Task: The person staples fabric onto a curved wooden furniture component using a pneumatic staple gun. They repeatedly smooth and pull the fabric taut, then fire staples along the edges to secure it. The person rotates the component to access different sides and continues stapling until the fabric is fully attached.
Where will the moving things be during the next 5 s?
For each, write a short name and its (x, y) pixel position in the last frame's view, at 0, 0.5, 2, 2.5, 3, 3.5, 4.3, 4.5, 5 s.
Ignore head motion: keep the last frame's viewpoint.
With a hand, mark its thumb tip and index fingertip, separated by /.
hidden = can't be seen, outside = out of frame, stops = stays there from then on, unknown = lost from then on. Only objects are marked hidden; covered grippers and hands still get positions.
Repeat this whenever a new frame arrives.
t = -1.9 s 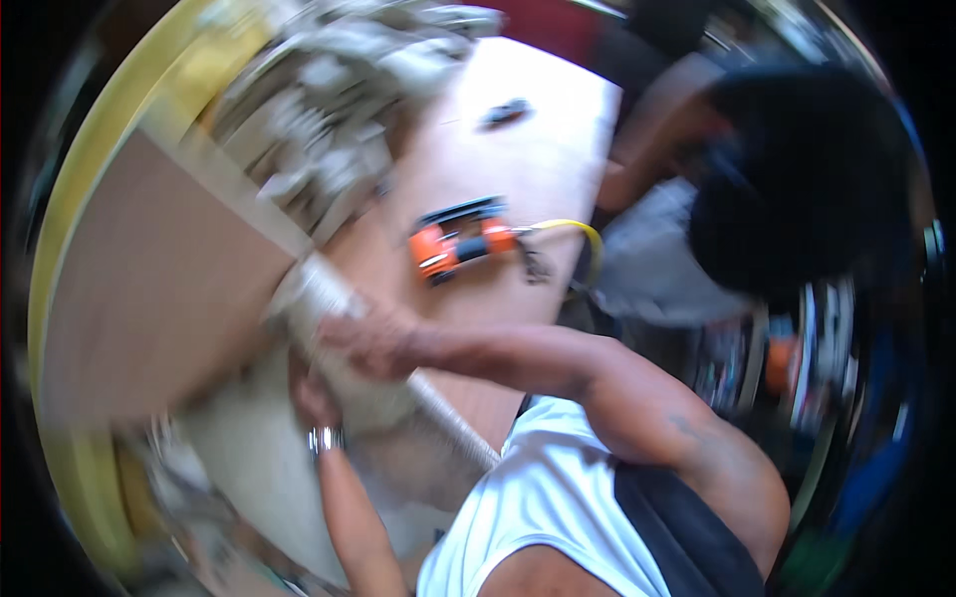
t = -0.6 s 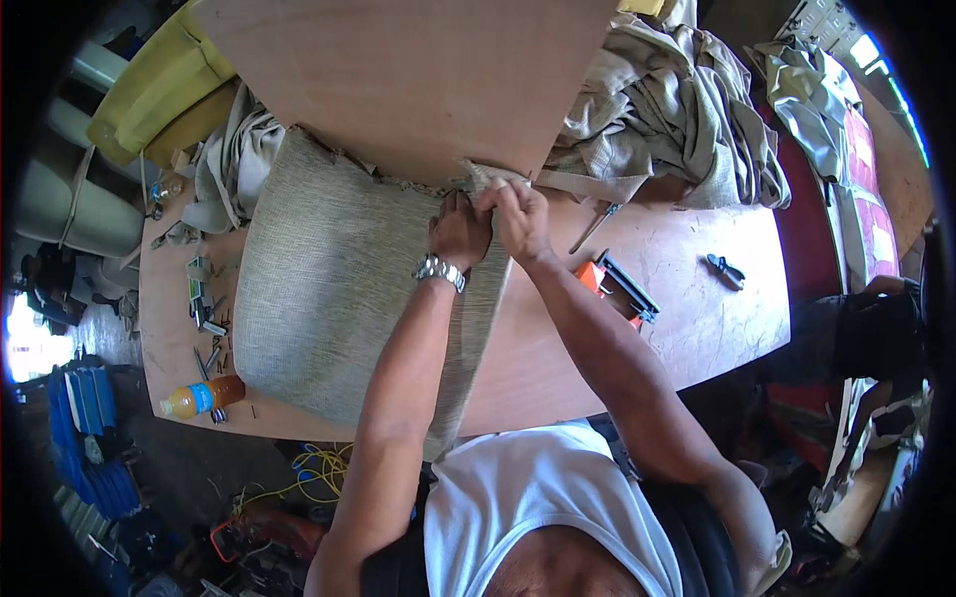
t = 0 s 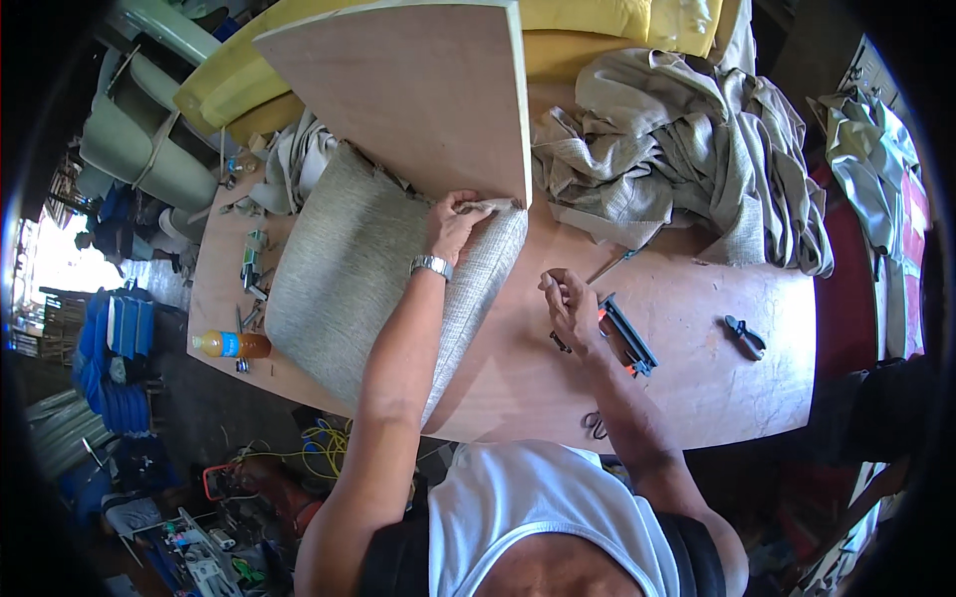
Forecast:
plywood chair shell with beige fabric cushion: (388, 224) (388, 223) (405, 233) (404, 236) (420, 225) (426, 244) (426, 249) (428, 244) (432, 257)
orange pneumatic staple gun: (615, 336) (615, 336) (615, 336) (615, 336) (615, 336) (595, 337) (642, 284) (571, 220) (543, 225)
left hand: (483, 202)/(473, 198) (469, 201)/(457, 202) (510, 220)/(506, 223) (506, 266)/(494, 239) (532, 278)/(523, 248) (530, 269)/(514, 241) (535, 265)/(517, 238) (532, 260)/(514, 235) (535, 264)/(518, 241)
right hand: (545, 281)/(545, 275) (511, 243)/(512, 212) (500, 258)/(508, 228) (523, 262)/(528, 231) (515, 259)/(512, 237) (579, 369)/(592, 340) (619, 302)/(630, 301) (548, 233)/(568, 224) (529, 235)/(544, 224)

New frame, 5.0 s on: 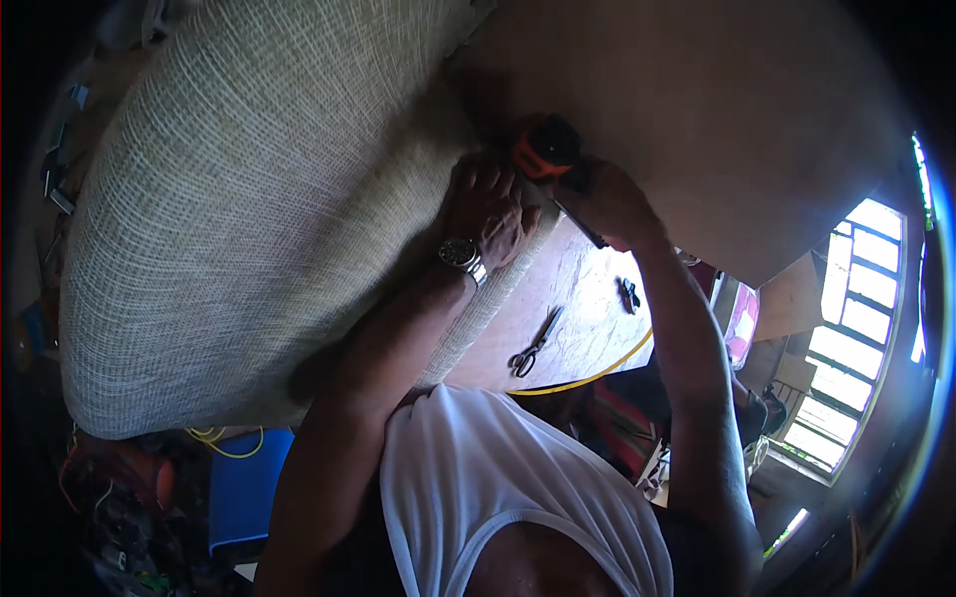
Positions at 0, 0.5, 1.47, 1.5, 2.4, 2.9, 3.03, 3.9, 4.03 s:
plywood chair shell with beige fabric cushion: (373, 149) (384, 133) (381, 121) (379, 124) (411, 135) (394, 142) (391, 135) (417, 158) (416, 161)
orange pneumatic staple gun: (556, 172) (556, 150) (573, 154) (569, 158) (642, 241) (599, 205) (596, 199) (612, 212) (603, 210)
left hand: (534, 212)/(511, 172) (537, 211)/(514, 170) (537, 207)/(514, 168) (538, 208)/(515, 170) (539, 244)/(554, 188) (541, 221)/(549, 190) (539, 230)/(544, 199) (544, 263)/(541, 256) (546, 263)/(542, 258)
right hand: (557, 187)/(561, 173) (547, 167)/(555, 154) (568, 177)/(577, 162) (566, 179)/(574, 163) (625, 246)/(630, 237) (582, 224)/(592, 217) (582, 220)/(593, 217) (594, 227)/(599, 219) (589, 225)/(595, 219)

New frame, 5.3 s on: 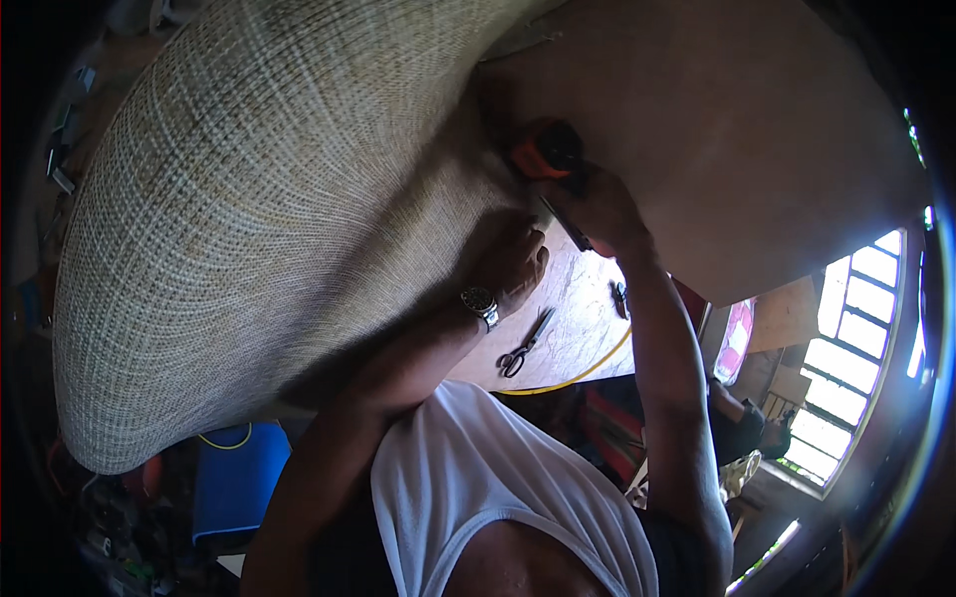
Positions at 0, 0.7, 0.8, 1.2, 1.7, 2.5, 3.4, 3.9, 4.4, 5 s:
plywood chair shell with beige fabric cushion: (396, 164) (408, 167) (416, 159) (445, 142) (445, 142) (333, 88) (328, 195) (320, 180) (323, 262) (321, 218)
orange pneumatic staple gun: (556, 172) (604, 352) (594, 354) (571, 341) stops
left hand: (530, 261)/(527, 250) (510, 235)/(529, 187) (507, 226)/(525, 171) (493, 298)/(501, 258) (695, 542)/(706, 524) (104, 160)/(72, 154) (425, 428)/(398, 417) unknown
right hand: (544, 189)/(555, 175) (577, 347)/(580, 348) (568, 352)/(572, 351) (530, 339)/(553, 328) (536, 334)/(558, 330) (471, 388)/(481, 372) (537, 239)/(576, 214) (501, 350)/(517, 308) (399, 383)/(375, 328) (252, 337)/(236, 277)

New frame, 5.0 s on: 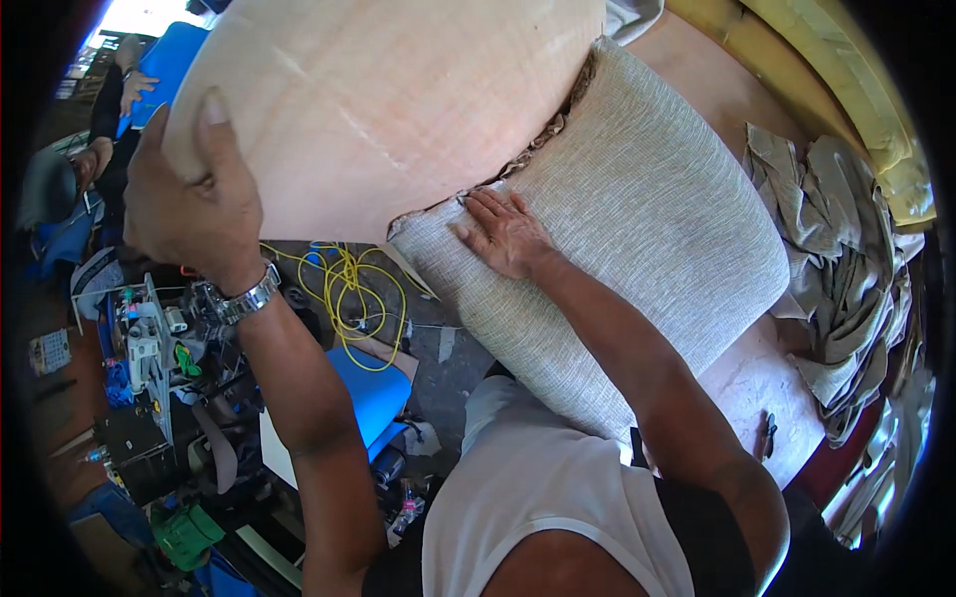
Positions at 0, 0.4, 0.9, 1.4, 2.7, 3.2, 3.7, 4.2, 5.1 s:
plywood chair shell with beige fabric cushion: (560, 172) (561, 217) (529, 178) (622, 187) (661, 171) (675, 165) (681, 168) (672, 172) (662, 158)
left hand: (224, 93)/(171, 108) (199, 224)/(159, 243) (205, 394)/(227, 370) (343, 380)/(341, 353) (447, 401)/(435, 390) (607, 228)/(586, 179) (592, 203)/(590, 186) (585, 236)/(560, 199) (567, 198)/(565, 185)
right hand: (459, 230)/(473, 195) (604, 322)/(607, 290) (737, 346)/(719, 320) (820, 342)/(821, 323) (608, 238)/(594, 229) (615, 254)/(605, 245) (610, 249)/(598, 235) (608, 247)/(594, 219) (589, 237)/(585, 201)

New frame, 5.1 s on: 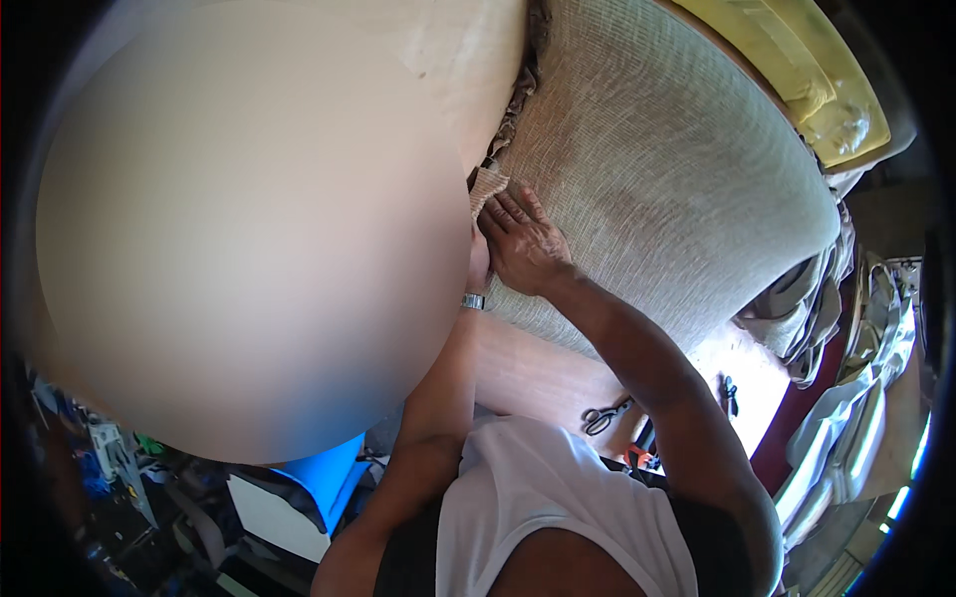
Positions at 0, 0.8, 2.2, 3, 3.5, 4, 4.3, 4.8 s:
plywood chair shell with beige fabric cushion: (560, 149) (475, 244) (537, 228) (529, 203) (591, 168) (581, 174) (569, 186) (568, 183)
orange pneumatic staple gun: (642, 451) (642, 451) (642, 451) (688, 429) (472, 256) (496, 234) stops
left hand: (461, 210)/(458, 197) (488, 295)/(480, 265) (457, 258)/(438, 234) (490, 243)/(468, 211) (496, 240)/(482, 200) (495, 246)/(478, 201) (489, 255)/(481, 211) (478, 244)/(483, 232)
right hand: (490, 245)/(480, 209) (449, 293)/(437, 260) (553, 373)/(551, 351) (668, 450)/(667, 459) (492, 256)/(512, 281) (492, 233)/(516, 239) (484, 226)/(497, 245) (479, 225)/(499, 233)

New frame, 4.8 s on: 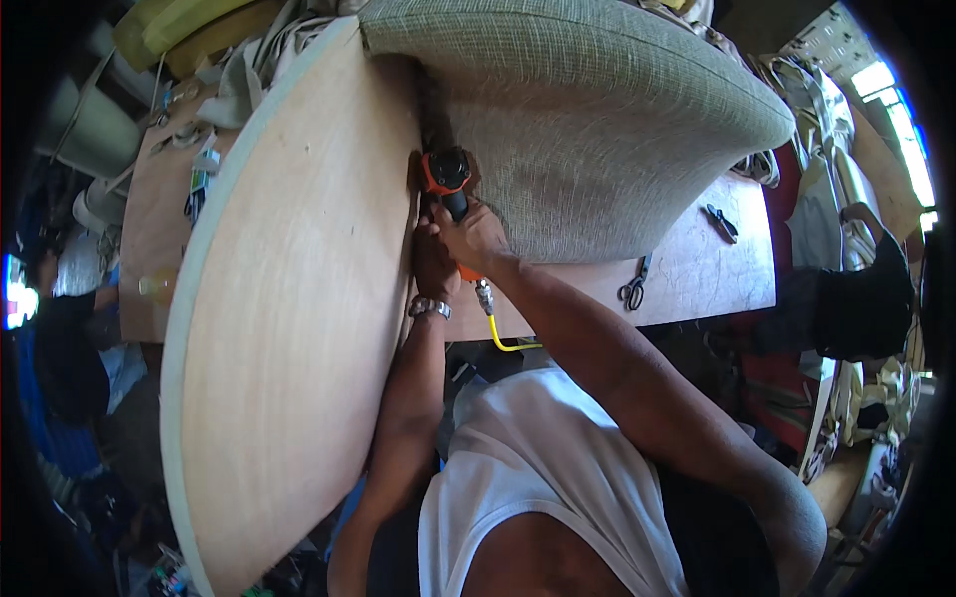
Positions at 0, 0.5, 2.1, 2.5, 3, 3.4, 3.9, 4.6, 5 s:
plywood chair shell with beige fabric cushion: (485, 142) (485, 133) (478, 134) (465, 104) (471, 90) (457, 95) (463, 90) (468, 110) (452, 87)
orange pneumatic staple gun: (453, 197) (447, 199) (438, 179) (434, 171) (451, 167) (433, 167) (445, 173) (570, 281) (545, 296)
right hand: (436, 208)/(455, 210) (433, 195)/(443, 200) (420, 178)/(441, 182) (423, 167)/(437, 179) (437, 158)/(446, 180) (417, 164)/(433, 181) (419, 167)/(443, 176) (561, 287)/(573, 278) (547, 320)/(530, 286)

